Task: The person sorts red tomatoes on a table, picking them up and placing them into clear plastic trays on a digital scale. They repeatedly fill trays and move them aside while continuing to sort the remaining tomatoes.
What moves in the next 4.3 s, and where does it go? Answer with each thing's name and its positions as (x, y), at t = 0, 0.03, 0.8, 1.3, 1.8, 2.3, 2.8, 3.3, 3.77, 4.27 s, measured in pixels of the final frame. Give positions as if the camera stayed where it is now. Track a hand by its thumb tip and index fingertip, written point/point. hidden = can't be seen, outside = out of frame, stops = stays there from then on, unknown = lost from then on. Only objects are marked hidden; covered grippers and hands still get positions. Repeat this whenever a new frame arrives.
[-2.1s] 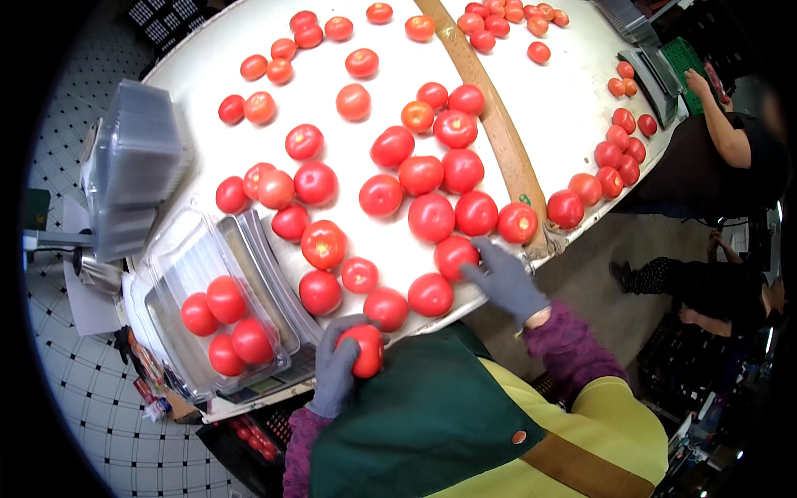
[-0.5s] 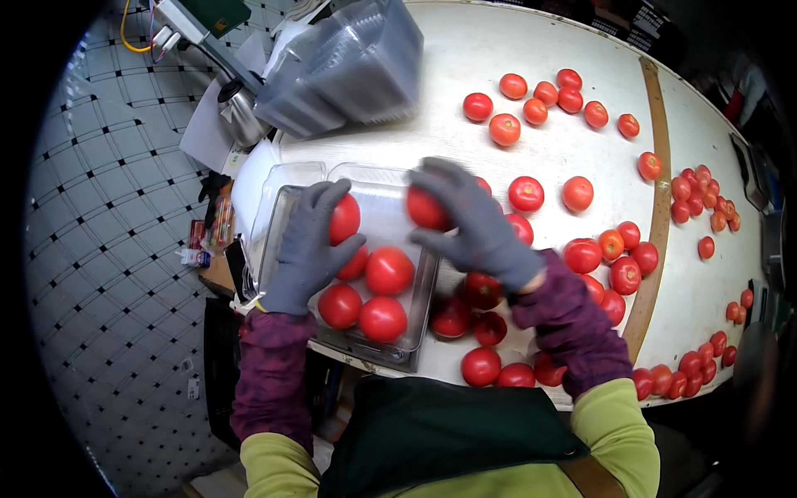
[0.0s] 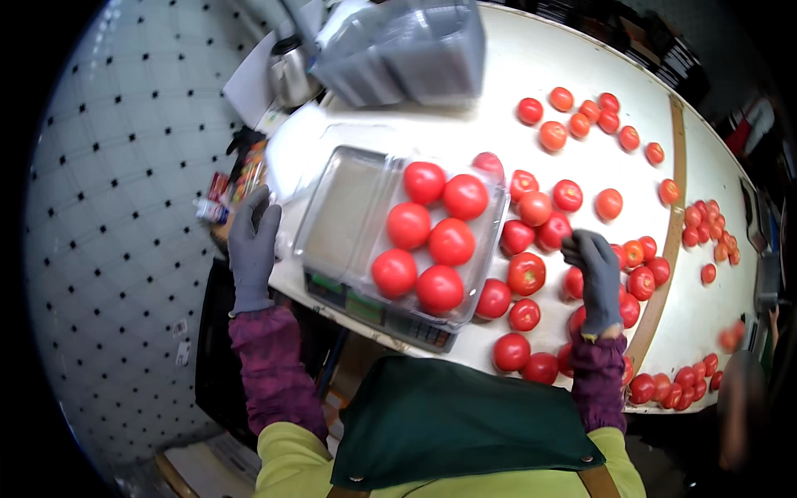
clear plastic clamshell tray: (433, 237) (433, 237) (433, 237) (436, 235) (443, 234) (368, 204) (238, 322) hidden hidden hidden
red tomato: (423, 183) (423, 183) (423, 183) (427, 178) (435, 180) (382, 132) (230, 302) hidden hidden hidden
red tomato: (464, 197) (464, 197) (464, 197) (468, 194) (475, 194) (429, 168) (244, 312) hidden hidden hidden
left hand: (276, 207)/(266, 188) (268, 214)/(259, 196) (249, 232)/(265, 224) (392, 276)/(404, 245) (396, 298)/(390, 277) (313, 312)/(307, 268) (241, 368)/(243, 354) (256, 242)/(249, 227) (326, 186)/(320, 181) (248, 155)/(253, 146)
right hand: (584, 239)/(573, 233) (584, 251)/(573, 245) (480, 315)/(465, 325) (456, 316)/(451, 320) (513, 172)/(509, 162) (498, 113)/(490, 109) (283, 228)/(283, 221) (449, 55)/(450, 40) (441, 37)/(443, 28) (410, 167)/(404, 154)

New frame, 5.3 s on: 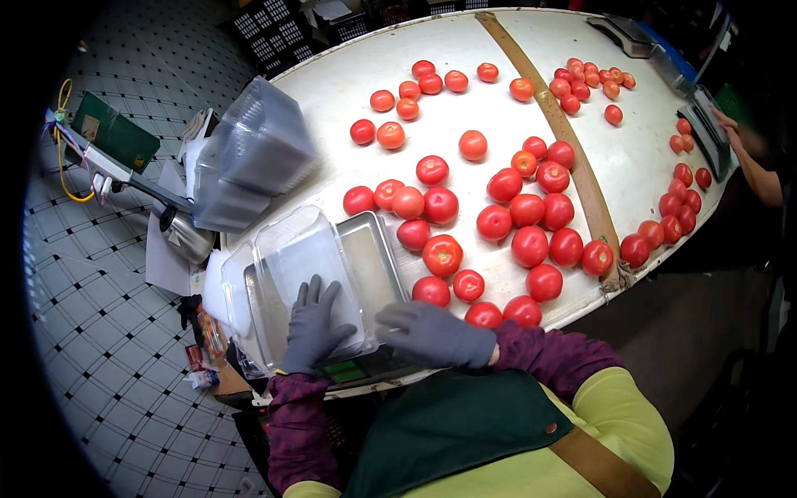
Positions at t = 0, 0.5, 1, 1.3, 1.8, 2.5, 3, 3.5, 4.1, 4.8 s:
clear plastic clamshell tray: (308, 286) (307, 264) stops
red tomato: (432, 171) (425, 169) (479, 211) stops
pale red tomato: (391, 136) (391, 136) (391, 136) (407, 151) (433, 176) (471, 181) stops
red tomato: (522, 314) (522, 314) (522, 314) (522, 314) (522, 314) (477, 263) (502, 271) (526, 279) (530, 300) (527, 288)
left hand: (347, 329)/(332, 284) (361, 334)/(343, 292) (337, 318)/(324, 292) (344, 316)/(330, 289) (340, 310)/(327, 284) (501, 290)/(492, 239) (541, 241)/(542, 224) (562, 301)/(551, 255) (548, 296)/(552, 285) (553, 311)/(550, 262)
right hand: (399, 348)/(385, 333) (422, 180)/(422, 160) (417, 144)/(423, 136) (365, 149)/(355, 136) (437, 184)/(429, 164) (488, 243)/(469, 234) (537, 259)/(512, 265) (545, 280)/(527, 261) (544, 276)/(518, 280) (526, 294)/(527, 264)

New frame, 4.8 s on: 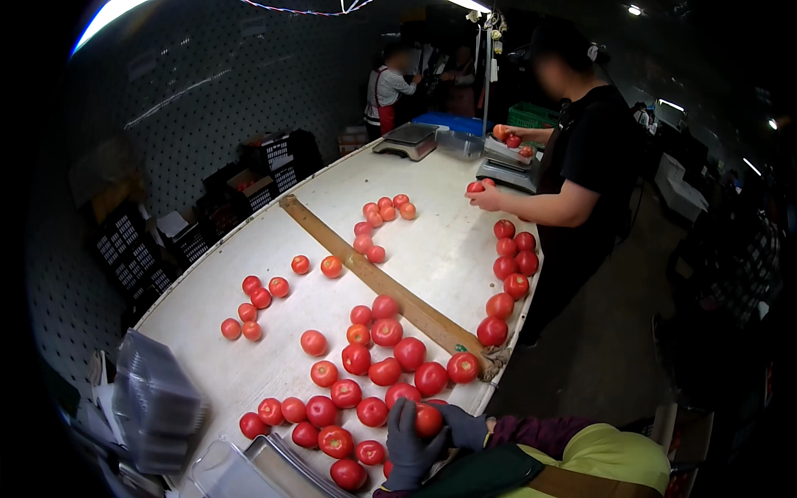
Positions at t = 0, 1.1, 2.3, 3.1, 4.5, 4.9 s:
orange-red tomato: (230, 329) (230, 329) (237, 336) (265, 372) hidden hidden
orange-red tomato: (248, 312) (248, 312) (248, 312) (261, 347) (289, 362) (289, 362)
red tomato: (279, 288) (279, 288) (279, 288) (311, 331) hidden hidden
red tomato: (300, 264) (300, 264) (301, 284) hidden hidden hidden
left hand: (447, 430)/(411, 404) (432, 428)/(392, 403) (233, 311)/(228, 318) (269, 348)/(268, 347) (345, 390)/(352, 374) (372, 423)/(357, 413)
right hand: (423, 429)/(409, 407) (414, 413)/(403, 404) (270, 277)/(279, 280) (255, 300)/(245, 283) (386, 362)/(349, 351) (403, 366)/(365, 371)

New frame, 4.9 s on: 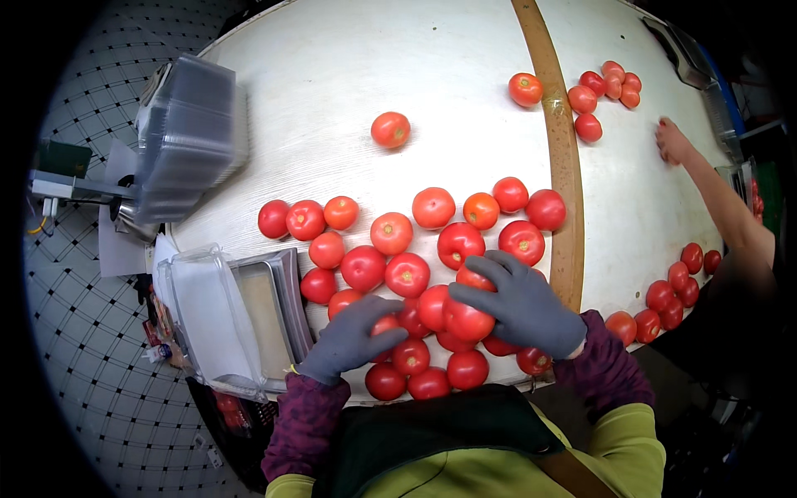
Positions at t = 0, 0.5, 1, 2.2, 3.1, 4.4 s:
orange-red tomato: (391, 129) (391, 129) (391, 129) (332, 96) (377, 378) (335, 448)
orange-red tomato: (526, 90) (526, 90) (526, 90) (526, 89) (448, 334) (407, 375)
orange-red tomato: (473, 280) (491, 250) (543, 242) (548, 120) (467, 377) (380, 416)
left hand: (402, 340)/(400, 306) (397, 331)/(392, 289) (394, 322)/(392, 286) (343, 90)/(335, 89) (359, 380)/(369, 341) (345, 459)/(352, 428)
right hand: (497, 311)/(453, 290) (487, 284)/(490, 222) (531, 268)/(545, 227) (531, 104)/(533, 69) (462, 349)/(452, 298) (382, 413)/(371, 393)

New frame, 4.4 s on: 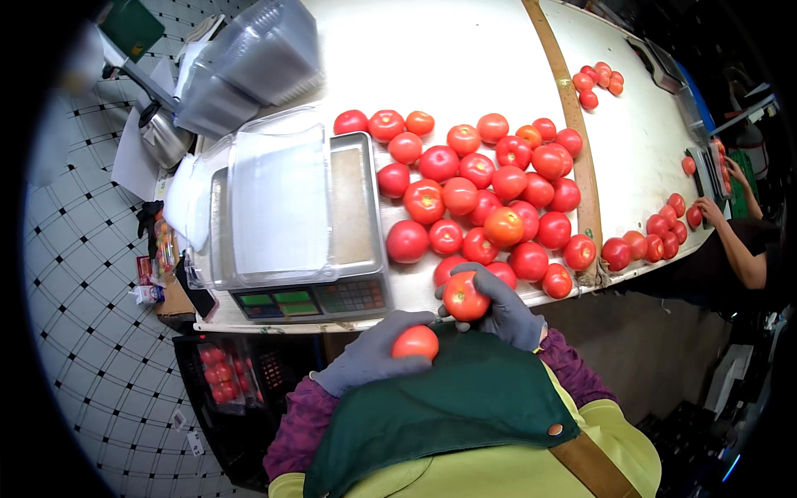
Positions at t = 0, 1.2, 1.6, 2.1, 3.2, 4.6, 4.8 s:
clear plastic clamshell tray: (281, 199) (281, 199) (281, 199) (281, 199) (287, 199) (298, 192) (298, 192)
white liner pad: (280, 209) (280, 209) (280, 209) (280, 209) (285, 194) (297, 186) (297, 186)
orange-red tomato: (415, 345) (276, 249) (276, 249) (276, 249) hidden (293, 242) (298, 238)
orange-red tomato: (503, 227) (439, 271) (425, 270) (398, 293) (513, 244) hidden hidden
orange-red tomato: (466, 296) (313, 248) (313, 248) (313, 248) (313, 248) (321, 248) (326, 249)
red tomato: (509, 182) (509, 182) (503, 184) (458, 210) (311, 191) stops
left hand: (428, 359)/(428, 326) (427, 256)/(437, 248) (399, 243)/(431, 251) (400, 308)/(412, 263) (293, 250)/(287, 228) (301, 264)/(295, 223) (305, 262)/(302, 218)
right hand: (478, 277)/(454, 271) (466, 279)/(474, 244) (507, 197)/(499, 172) (472, 186)/(454, 182) (499, 251)/(511, 226) (319, 267)/(316, 228) (323, 264)/(331, 234)

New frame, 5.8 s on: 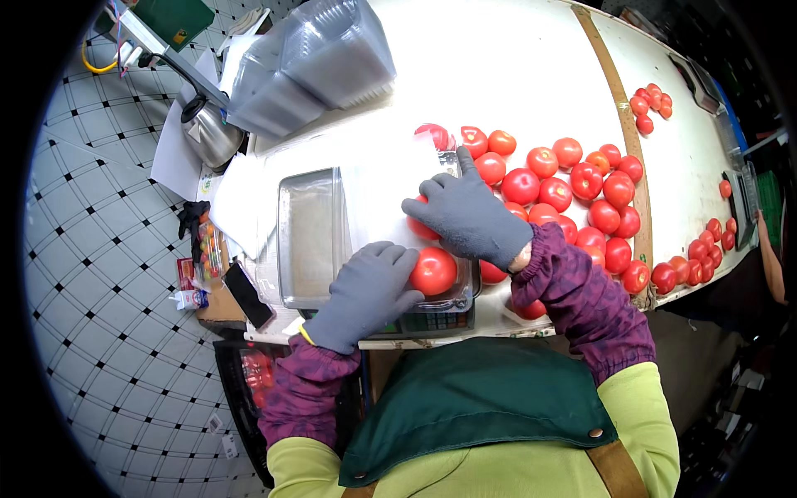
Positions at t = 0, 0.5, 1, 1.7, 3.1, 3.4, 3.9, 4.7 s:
pale red tomato: (542, 162) (542, 162) (542, 162) (542, 162) (460, 229) (368, 184) stops
pale red tomato: (488, 168) (488, 168) (490, 167) (512, 173) hidden (416, 229) stops
orange-red tomato: (432, 270) (412, 276) (433, 272) stops
red tomato: (426, 220) (373, 228) (369, 231) (369, 230) (369, 230) (369, 230) (369, 230) hidden
red tomato: (471, 142) (471, 142) (471, 142) (471, 142) (471, 142) (471, 142) (466, 144) (648, 239)
left hand: (413, 289)/(410, 252) (371, 246)/(371, 207) (380, 246)/(374, 215) (448, 229)/(445, 182) (485, 252)/(488, 197) (372, 201)/(366, 169) (333, 219)/(320, 189) (422, 237)/(423, 200)
right hand: (441, 227)/(423, 205) (415, 265)/(405, 245) (500, 185)/(497, 172) (527, 150)/(497, 162) (495, 222)/(482, 245) (532, 186)/(532, 185) (470, 164)/(454, 128) (662, 235)/(645, 224)

